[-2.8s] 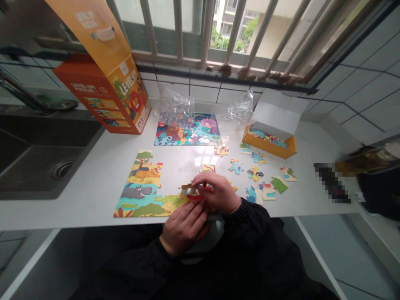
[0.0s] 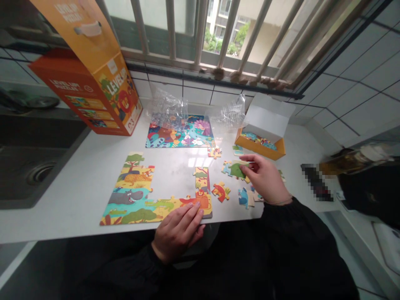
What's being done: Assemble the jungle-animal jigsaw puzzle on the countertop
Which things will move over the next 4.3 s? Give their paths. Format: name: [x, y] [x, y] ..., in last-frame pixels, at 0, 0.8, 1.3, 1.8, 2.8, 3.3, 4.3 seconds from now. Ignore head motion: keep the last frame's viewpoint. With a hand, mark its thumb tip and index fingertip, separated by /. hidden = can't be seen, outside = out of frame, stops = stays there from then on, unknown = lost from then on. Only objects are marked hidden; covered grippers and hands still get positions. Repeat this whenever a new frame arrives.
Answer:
green treetop puzzle piece: [237, 171] [200, 163] stops
cream puzzle piece with green and blue patches: [278, 175] [278, 175] [278, 175] [278, 175] [279, 173] [243, 175] [189, 179]
right hand: [241, 165]/[240, 160] [204, 158]/[201, 159] [203, 160]/[200, 160] [205, 155]/[204, 156] [273, 175]/[279, 168] [243, 180]/[244, 157] [224, 155]/[221, 150]

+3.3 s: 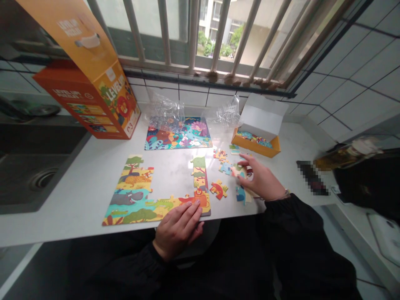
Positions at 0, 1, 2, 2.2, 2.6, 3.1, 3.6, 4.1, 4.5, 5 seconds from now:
cream puzzle piece with green and blue patches: [239, 172] [187, 178] [182, 166] [186, 162] stops
left hand: [200, 220]/[204, 209] [202, 223]/[203, 209] [184, 171]/[186, 164] [187, 166]/[188, 159] [188, 167]/[190, 162] [188, 167]/[191, 162] [190, 166]/[193, 160] [190, 165]/[193, 160] [190, 165]/[192, 160] [190, 167]/[190, 155]
right hand: [240, 177]/[239, 156] [220, 155]/[217, 150] [205, 164]/[200, 169] [205, 165]/[199, 169] [204, 164]/[197, 167] [200, 165]/[191, 165] [200, 166]/[192, 164] [201, 166]/[192, 165] [201, 166]/[192, 164] [202, 165]/[197, 163]

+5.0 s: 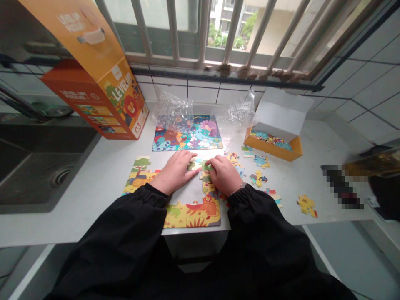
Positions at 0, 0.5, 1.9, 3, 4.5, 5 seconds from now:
left hand: [198, 170]/[199, 157] [199, 170]/[200, 161] [193, 162]/[192, 155] [189, 159]/[188, 158] [195, 163]/[191, 153] [193, 163]/[192, 159]

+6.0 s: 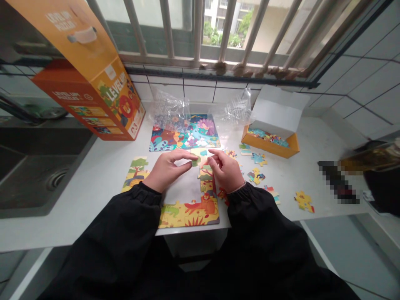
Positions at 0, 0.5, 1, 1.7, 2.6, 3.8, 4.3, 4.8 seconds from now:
cream puzzle piece with green and blue patches: [200, 157] [215, 156] [246, 162] [282, 168] stops
red and yellow lion puzzle piece: [223, 195] [223, 195] [223, 195] [227, 195] [213, 182] [181, 154] [180, 156] [185, 160]
left hand: [192, 163]/[196, 159] [195, 165]/[200, 161] [190, 163]/[193, 163] [189, 163]/[193, 164] [198, 166]/[199, 163] [176, 154]/[176, 147] [178, 155]/[176, 148] [181, 158]/[180, 159]
right hand: [209, 159]/[207, 153] [224, 154]/[224, 161] unknown

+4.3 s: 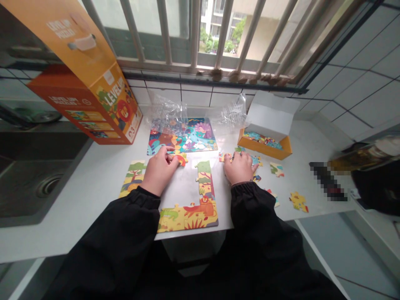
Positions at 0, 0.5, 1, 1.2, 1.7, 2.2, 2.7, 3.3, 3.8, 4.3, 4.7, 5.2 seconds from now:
cream puzzle piece with green and blue patches: [277, 170] [277, 170] [277, 170] [277, 170] [277, 170] [277, 170] [277, 170] [277, 170] [277, 170] [277, 168] [277, 171] [282, 181]
green and teal striped puzzle piece: [241, 150] hidden hidden hidden [230, 157] [233, 157] [216, 156] [201, 168] [191, 156] [179, 156] [177, 154] [189, 161]
left hand: [177, 158]/[174, 152] [179, 161]/[179, 162] [174, 160]/[172, 161] [173, 160]/[172, 160] [174, 160]/[173, 161] [176, 161]/[176, 161] [186, 160]/[185, 160] [196, 169]/[193, 166] [186, 156]/[180, 155] [174, 153]/[171, 153] [171, 152]/[169, 151] [182, 157]/[180, 156]
right hand: [228, 156]/[233, 155] [228, 158]/[232, 156] [229, 158]/[229, 158] [232, 159]/[232, 157] [229, 162]/[236, 157] [233, 158]/[238, 151] [220, 154]/[224, 154] [207, 167]/[210, 166] [207, 186]/[207, 189] [272, 169]/[282, 167] [273, 174]/[280, 169] [279, 187]/[289, 179]

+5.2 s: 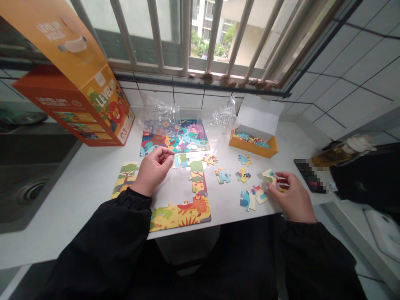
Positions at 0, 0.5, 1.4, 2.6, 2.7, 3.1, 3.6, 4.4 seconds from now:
cream puzzle piece with green and blue patches: [269, 178] [250, 202] [220, 203] [148, 174] [143, 163] [141, 165] [139, 167] [140, 169]
green and teal striped puzzle piece: [181, 160] [207, 176] hidden [226, 200] stops
left hand: [175, 158]/[173, 156] [201, 179]/[200, 178] [216, 196]/[214, 198] [157, 173]/[151, 161] [148, 166]/[143, 155] [141, 168]/[139, 159] [137, 161]/[135, 160] [131, 160]/[133, 159]
right hand: [267, 183]/[275, 175] [251, 212]/[266, 191] [220, 214]/[231, 200] [220, 207]/[223, 195] [220, 206]/[223, 196] stops

